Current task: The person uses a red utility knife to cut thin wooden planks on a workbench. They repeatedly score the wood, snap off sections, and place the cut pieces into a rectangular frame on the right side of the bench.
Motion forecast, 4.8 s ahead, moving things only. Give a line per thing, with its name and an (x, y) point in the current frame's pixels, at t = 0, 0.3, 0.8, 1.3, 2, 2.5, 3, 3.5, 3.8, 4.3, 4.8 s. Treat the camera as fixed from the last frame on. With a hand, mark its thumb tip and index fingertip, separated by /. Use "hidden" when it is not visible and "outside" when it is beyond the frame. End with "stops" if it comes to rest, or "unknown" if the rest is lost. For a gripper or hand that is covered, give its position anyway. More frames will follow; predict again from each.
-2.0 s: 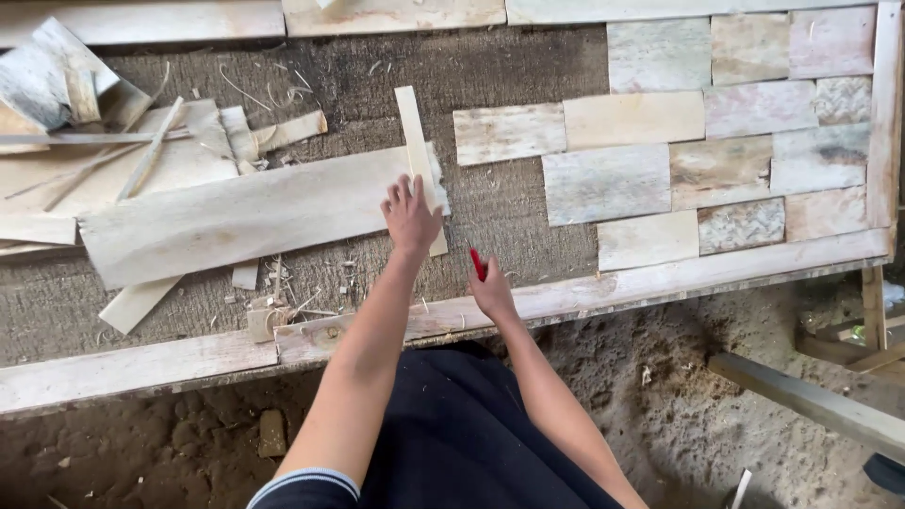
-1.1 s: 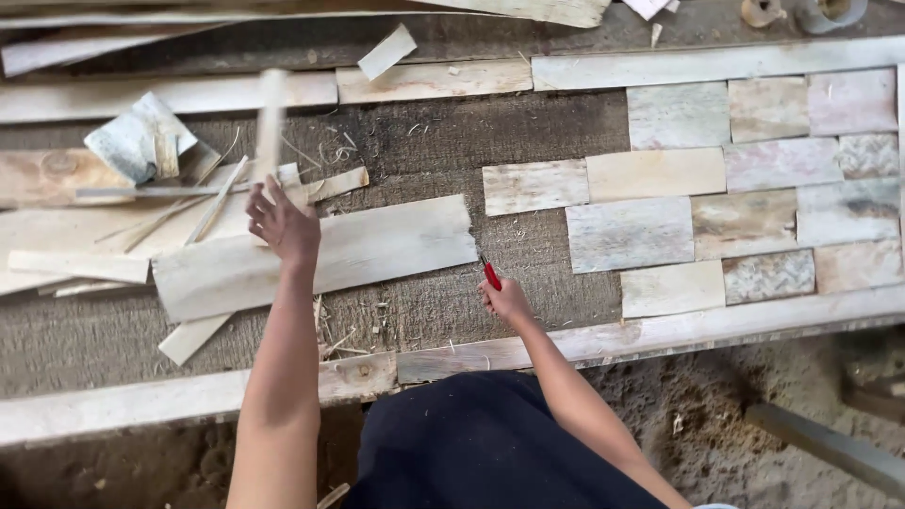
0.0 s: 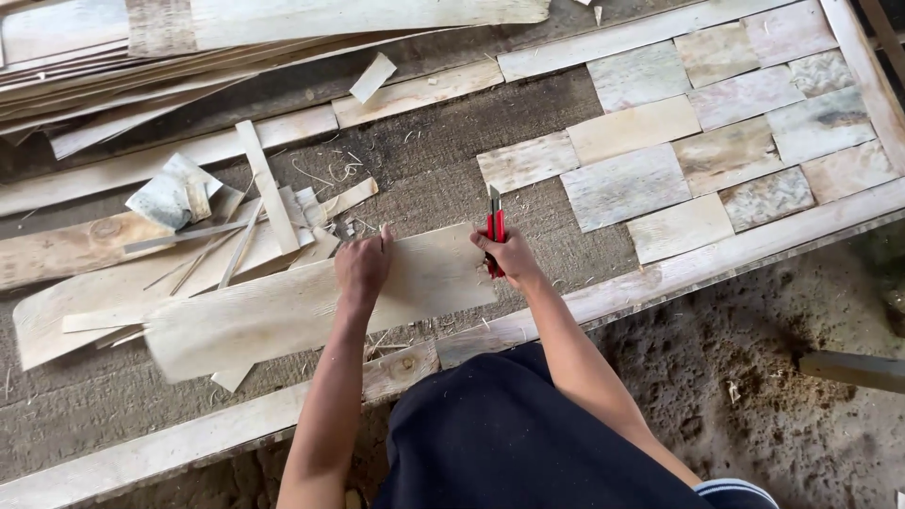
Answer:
red utility knife: (495, 230) (481, 249) (463, 253) (468, 255) (472, 264) (498, 247) (459, 256) stops
wide pale wooden plank: (322, 303) (313, 321) (307, 337) (306, 335) (307, 339) (306, 325) (304, 322) (305, 320) (305, 321) (310, 318) (311, 315)
left hand: (390, 231)/(382, 263) (377, 249)/(371, 277) (411, 239)/(406, 266) (418, 233)/(411, 261) (423, 238)/(415, 259) (426, 280)/(415, 252) (433, 290)/(421, 251) stops
right hand: (466, 236)/(472, 241) (456, 248)/(460, 253) (437, 258)/(442, 261) (438, 258)/(444, 261) (439, 265)/(449, 263) (479, 238)/(480, 248) (450, 252)/(458, 262) (445, 245)/(453, 251) (448, 245)/(456, 251) (454, 251)/(459, 253) (457, 258)/(462, 259)

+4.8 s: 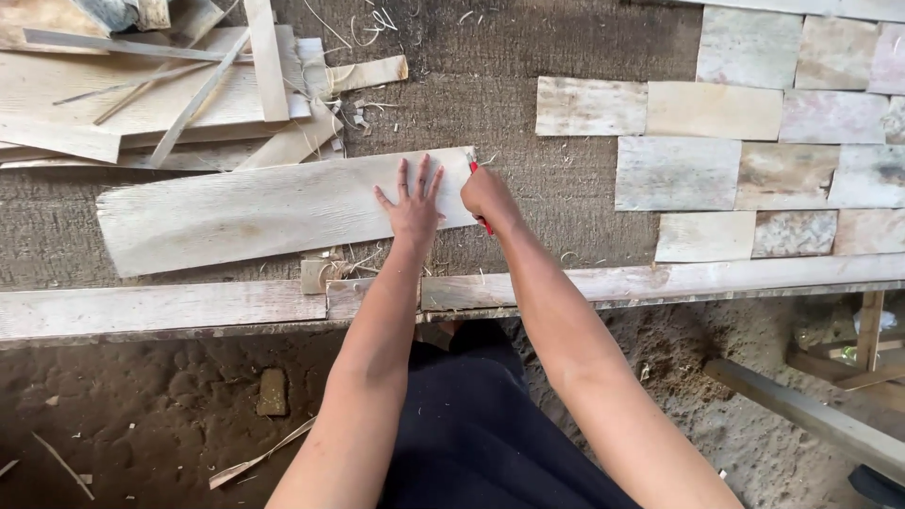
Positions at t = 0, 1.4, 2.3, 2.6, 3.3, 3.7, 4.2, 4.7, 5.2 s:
red utility knife: (477, 181) (478, 208) (479, 224) (479, 230) (480, 239) (492, 258) (528, 266) (494, 183) hidden
wide pale wooden plank: (288, 209) (292, 210) (297, 207) (297, 207) (296, 207) (300, 211) (301, 216) (320, 223) (329, 231)
left hand: (442, 217)/(441, 169) (442, 217)/(441, 170) (444, 214)/(442, 169) (445, 216)/(442, 169) (445, 216)/(443, 168) (445, 220)/(440, 154) (439, 193)/(430, 161) (448, 170)/(432, 175) (454, 173)/(439, 179)
right hand: (476, 192)/(479, 194) (473, 226)/(478, 223) (477, 241)/(479, 240) (470, 252)/(479, 248) (475, 252)/(477, 254) (483, 258)/(477, 257) (517, 257)/(517, 259) (508, 159)/(491, 173) (500, 191)/(497, 193)

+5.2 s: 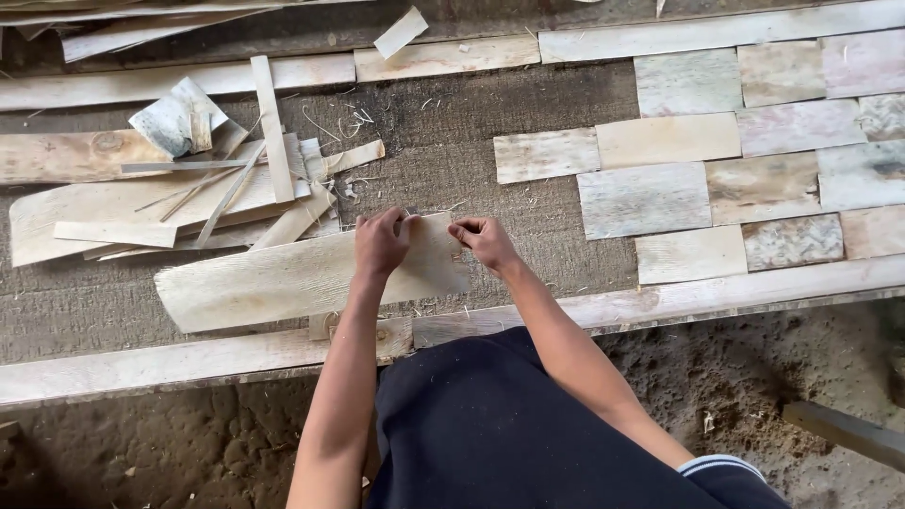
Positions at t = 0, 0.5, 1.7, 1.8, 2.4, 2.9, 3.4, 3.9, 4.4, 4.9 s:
left hand: (414, 219)/(403, 226) (422, 210)/(409, 221) (407, 177)/(402, 202) (408, 179)/(403, 203) (403, 180)/(400, 205) (399, 181)/(400, 204) (404, 188)/(404, 210) (414, 199)/(412, 221) stops
right hand: (446, 227)/(446, 230) (460, 222)/(452, 233) (466, 233)/(460, 258) (465, 233)/(455, 254) (463, 240)/(458, 260) (466, 236)/(453, 248) (456, 235)/(445, 248) (457, 222)/(462, 245) (466, 214)/(462, 237) (470, 211)/(459, 219)

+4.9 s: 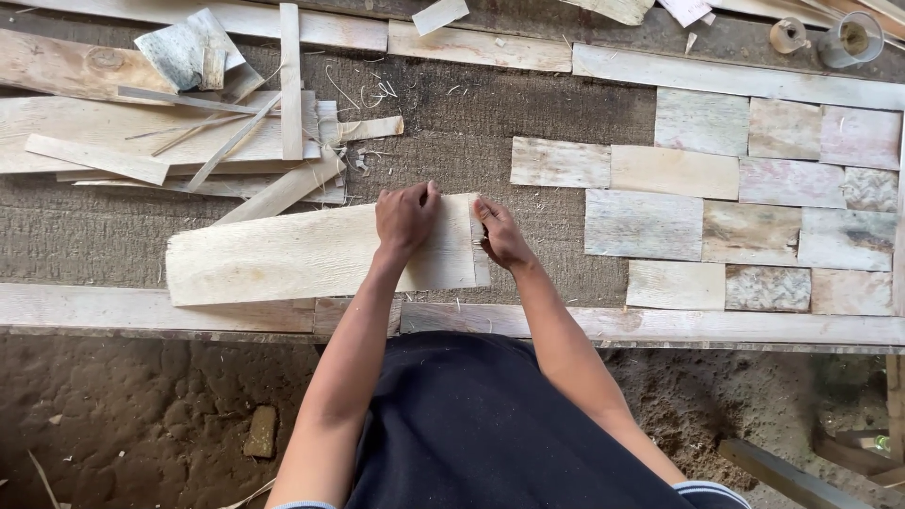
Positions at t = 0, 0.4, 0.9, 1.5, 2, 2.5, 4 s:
left hand: (432, 184)/(427, 207) (435, 185)/(430, 208) (434, 187)/(429, 207) (428, 182)/(423, 203) (427, 178)/(420, 199) (429, 180)/(424, 200) (432, 173)/(413, 194)
right hand: (482, 204)/(471, 210) (471, 194)/(466, 215) (475, 191)/(468, 206) (477, 211)/(468, 228) (479, 205)/(465, 218) (476, 198)/(460, 206) (472, 231)/(447, 242)

